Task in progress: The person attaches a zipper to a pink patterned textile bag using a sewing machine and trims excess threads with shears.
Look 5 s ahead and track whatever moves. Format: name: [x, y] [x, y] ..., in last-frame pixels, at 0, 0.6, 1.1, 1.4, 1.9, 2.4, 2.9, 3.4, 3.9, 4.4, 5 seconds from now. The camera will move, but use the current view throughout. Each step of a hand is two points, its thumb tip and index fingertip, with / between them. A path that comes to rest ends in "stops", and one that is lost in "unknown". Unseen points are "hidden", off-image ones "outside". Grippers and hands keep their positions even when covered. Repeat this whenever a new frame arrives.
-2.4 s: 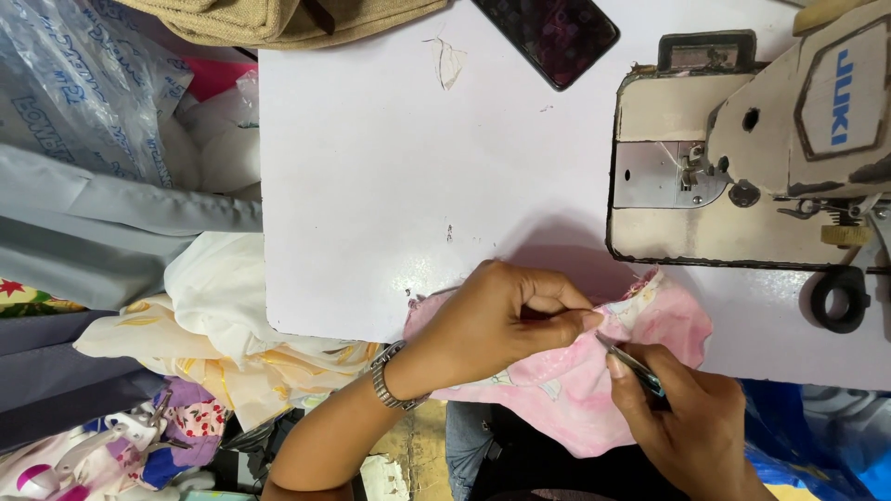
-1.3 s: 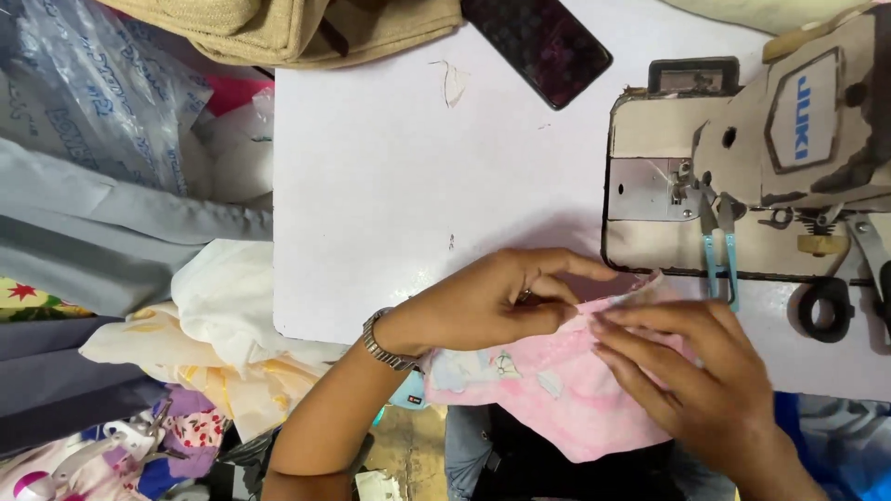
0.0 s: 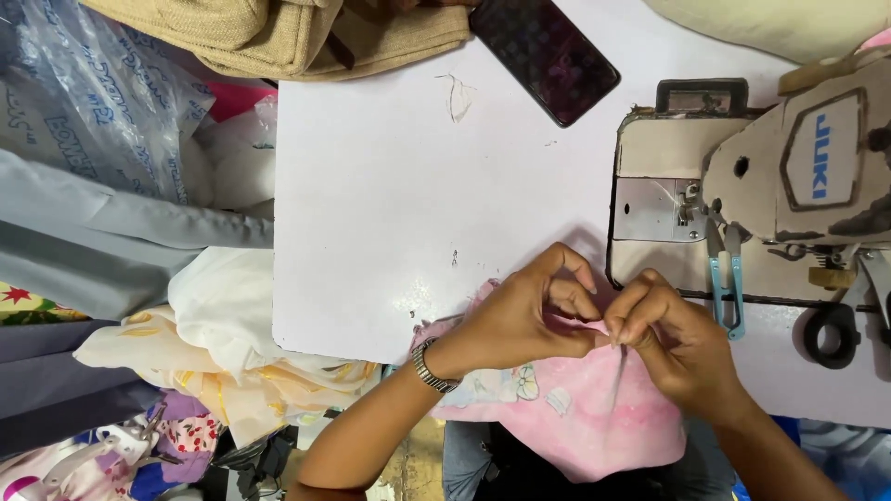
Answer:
pink patterned zippered textile bag: [578, 390] [598, 398] [550, 266] [587, 296] [660, 329] [688, 322] [663, 313] [656, 313] stops
blue-handled thread snips: [725, 271] [725, 271] [725, 271] [736, 303] [724, 350] [709, 407] [622, 381] [620, 388] [616, 386] [605, 396] [610, 406]
left hand: [599, 346]/[593, 292] [602, 368]/[599, 309] [482, 147]/[385, 59] [461, 199]/[304, 133] [483, 296]/[484, 241] [586, 312]/[567, 326] [567, 337]/[582, 317] [576, 346]/[578, 311] [574, 349]/[577, 312] [575, 364]/[574, 325] [575, 371]/[574, 331]
right hand: [626, 321]/[626, 340] [703, 341]/[667, 365] [689, 284]/[755, 253] [713, 318]/[724, 296] [863, 392]/[861, 385] [675, 407]/[662, 413] [610, 384]/[595, 395] [613, 390]/[600, 388] [608, 388]/[598, 381] [610, 377]/[586, 418] [613, 386]/[588, 431]

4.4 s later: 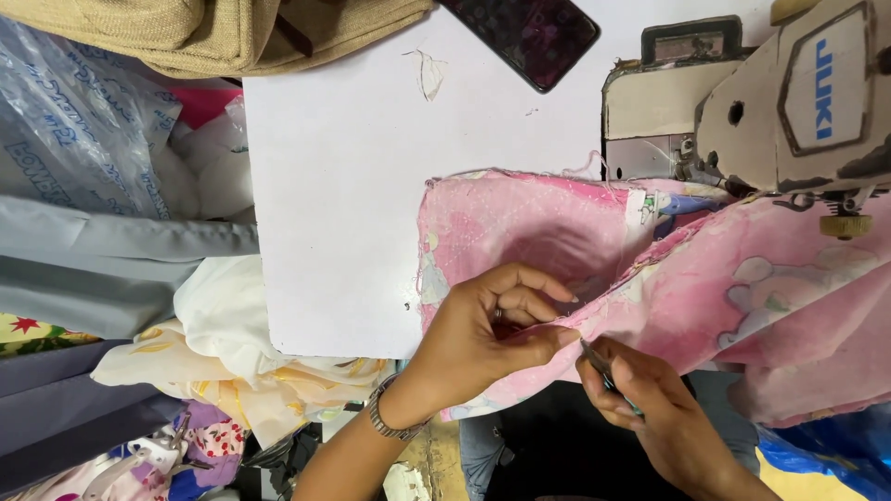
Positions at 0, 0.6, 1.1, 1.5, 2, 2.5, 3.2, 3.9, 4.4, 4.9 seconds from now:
blue-handled thread snips: [607, 376] [615, 385] [616, 384] [622, 382] [652, 366] [671, 355] [640, 374] [633, 372] [758, 372] [634, 365]
left hand: [572, 345]/[569, 305] [573, 353]/[568, 311] [574, 352]/[567, 320] [574, 354]/[567, 318] [571, 351]/[572, 306] [580, 352]/[580, 308] [575, 345]/[578, 309] [581, 352]/[586, 316] [572, 339]/[573, 312] [584, 347]/[578, 306]
right hand: [614, 354]/[592, 397] [618, 363]/[596, 410] [617, 362]/[594, 409] [637, 369]/[606, 409] [674, 360]/[635, 381] [619, 341]/[642, 339] [664, 370]/[630, 407] [656, 370]/[635, 412] [735, 367]/[729, 393] [648, 363]/[631, 408]

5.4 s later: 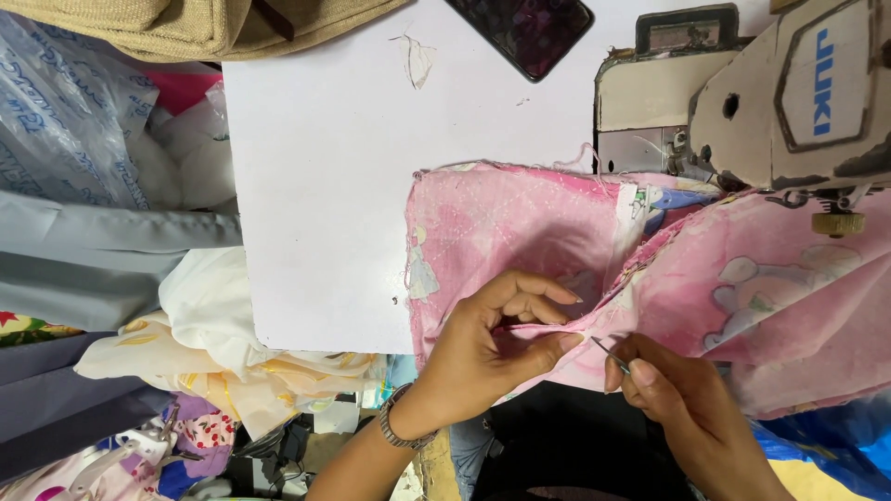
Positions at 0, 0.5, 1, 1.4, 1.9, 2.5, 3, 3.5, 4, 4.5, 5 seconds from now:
pink patterned zippered textile bag: [643, 278] [641, 279] [640, 279] [639, 280] [640, 277] [633, 280] [618, 267] [613, 278] stops
blue-handled thread snips: [620, 363] [618, 363] [620, 368] [630, 378] [699, 348] [665, 337] [643, 329] [634, 326] [597, 374] stops
left hand: [575, 343]/[570, 303] [573, 345]/[569, 306] [576, 348]/[573, 309] [580, 350]/[575, 322] [568, 334]/[561, 296] [559, 343]/[553, 314] [544, 355]/[580, 295] [541, 338]/[518, 342] [540, 332]/[534, 339] [534, 336]/[544, 316] [536, 339]/[548, 321]
right hand: [638, 360]/[616, 399] [633, 359]/[615, 401] [640, 363]/[608, 404] [654, 388]/[621, 409] [628, 343]/[629, 311] [820, 258]/[801, 251] [600, 325]/[613, 320] [658, 324]/[589, 311] [591, 347]/[583, 405] [594, 351]/[579, 401] [592, 355]/[575, 403]

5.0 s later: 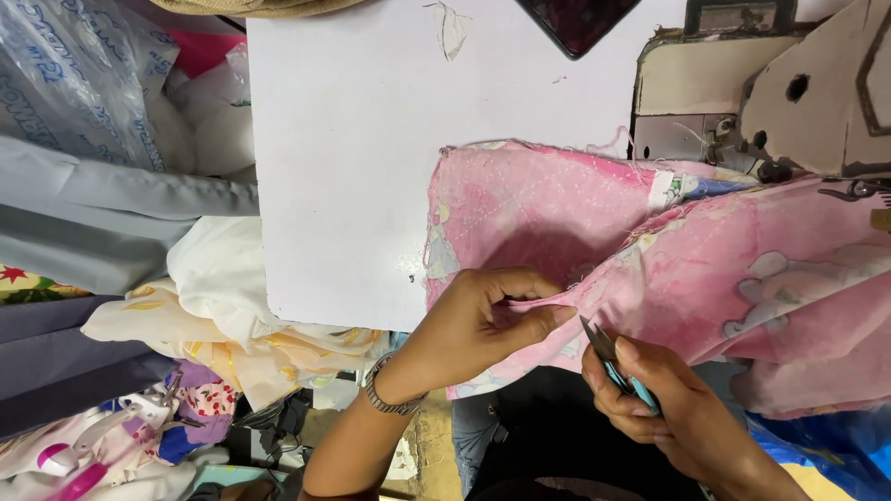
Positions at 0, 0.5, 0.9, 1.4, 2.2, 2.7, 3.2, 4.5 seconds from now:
blue-handled thread snips: [618, 365] [615, 360] [700, 365] [633, 372] [632, 370] [695, 338] [733, 312] [671, 318]
left hand: [564, 321]/[575, 304] [569, 318]/[574, 320] [569, 319]/[577, 312] [577, 326]/[588, 318] [580, 331]/[584, 323] [579, 324]/[581, 327] [574, 323]/[583, 324] [560, 336]/[578, 291]
right hand: [617, 341]/[594, 390] [618, 343]/[588, 378] [728, 341]/[679, 393] [638, 347]/[603, 398] [645, 346]/[609, 392] [624, 336]/[632, 329] [671, 294]/[687, 298] [633, 298]/[647, 290]

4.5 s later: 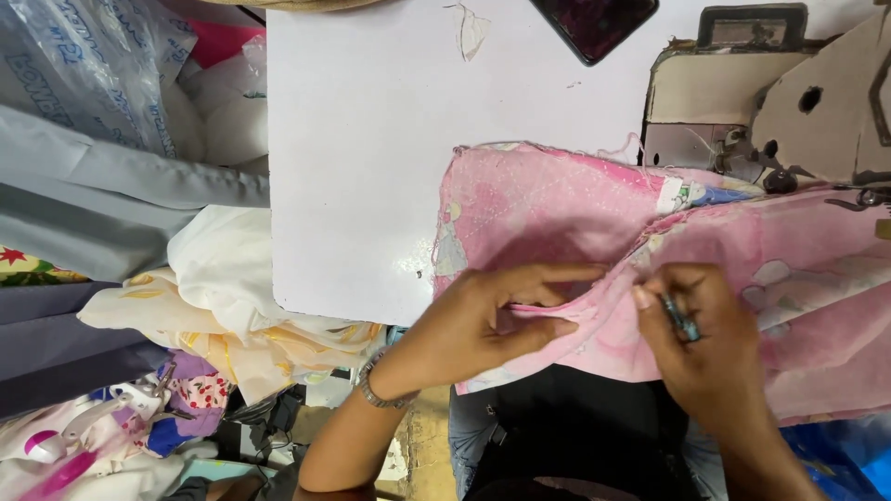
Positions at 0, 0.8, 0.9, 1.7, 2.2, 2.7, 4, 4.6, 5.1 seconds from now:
pink patterned zippered textile bag: [657, 255] [660, 265] [661, 266] [665, 268] [658, 282] [671, 292] [192, 250] [433, 215] [458, 183]
blue-handled thread snips: [678, 320] [604, 357] [602, 357] [621, 358] [690, 279] [721, 421] hidden [691, 328] [670, 294]
left hand: [572, 331]/[591, 288] [553, 337]/[597, 300] [551, 338]/[597, 300] [571, 347]/[612, 317] [566, 341]/[588, 306] [494, 326]/[490, 334] outside [530, 287]/[533, 253] [530, 121]/[528, 52]
right hand: [640, 300]/[655, 293] [613, 353]/[590, 392] [614, 351]/[591, 392] [629, 348]/[610, 390] [626, 282]/[619, 230] [711, 361]/[716, 356] outside [641, 317]/[644, 301] [639, 290]/[654, 268]

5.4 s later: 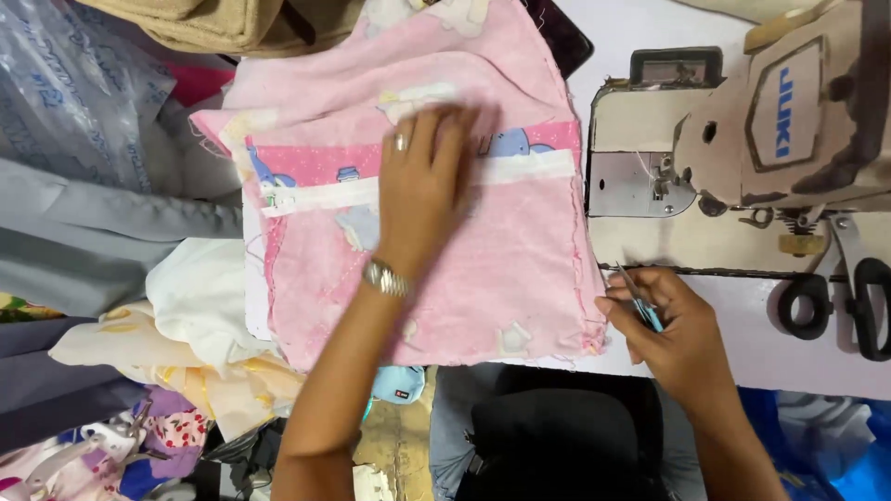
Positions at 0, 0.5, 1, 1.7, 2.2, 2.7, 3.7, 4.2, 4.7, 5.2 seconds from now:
pink patterned zippered textile bag: [418, 195] [412, 203] [407, 200] [413, 215] [409, 228] [371, 109] stops
blue-handled thread snips: [640, 302] [643, 304] [716, 294] [775, 279] [775, 279] [775, 279] hidden hidden hidden hidden
left hand: [471, 147]/[475, 114] [584, 266]/[562, 264] [580, 236]/[569, 240] [549, 269]/[550, 288] [593, 252]/[566, 251] outside outside outside outside outside
right hand: [606, 305]/[614, 289] [603, 308]/[612, 295] [684, 294]/[704, 274] [591, 263]/[588, 266] [739, 326]/[717, 286] outside outside outside outside outside

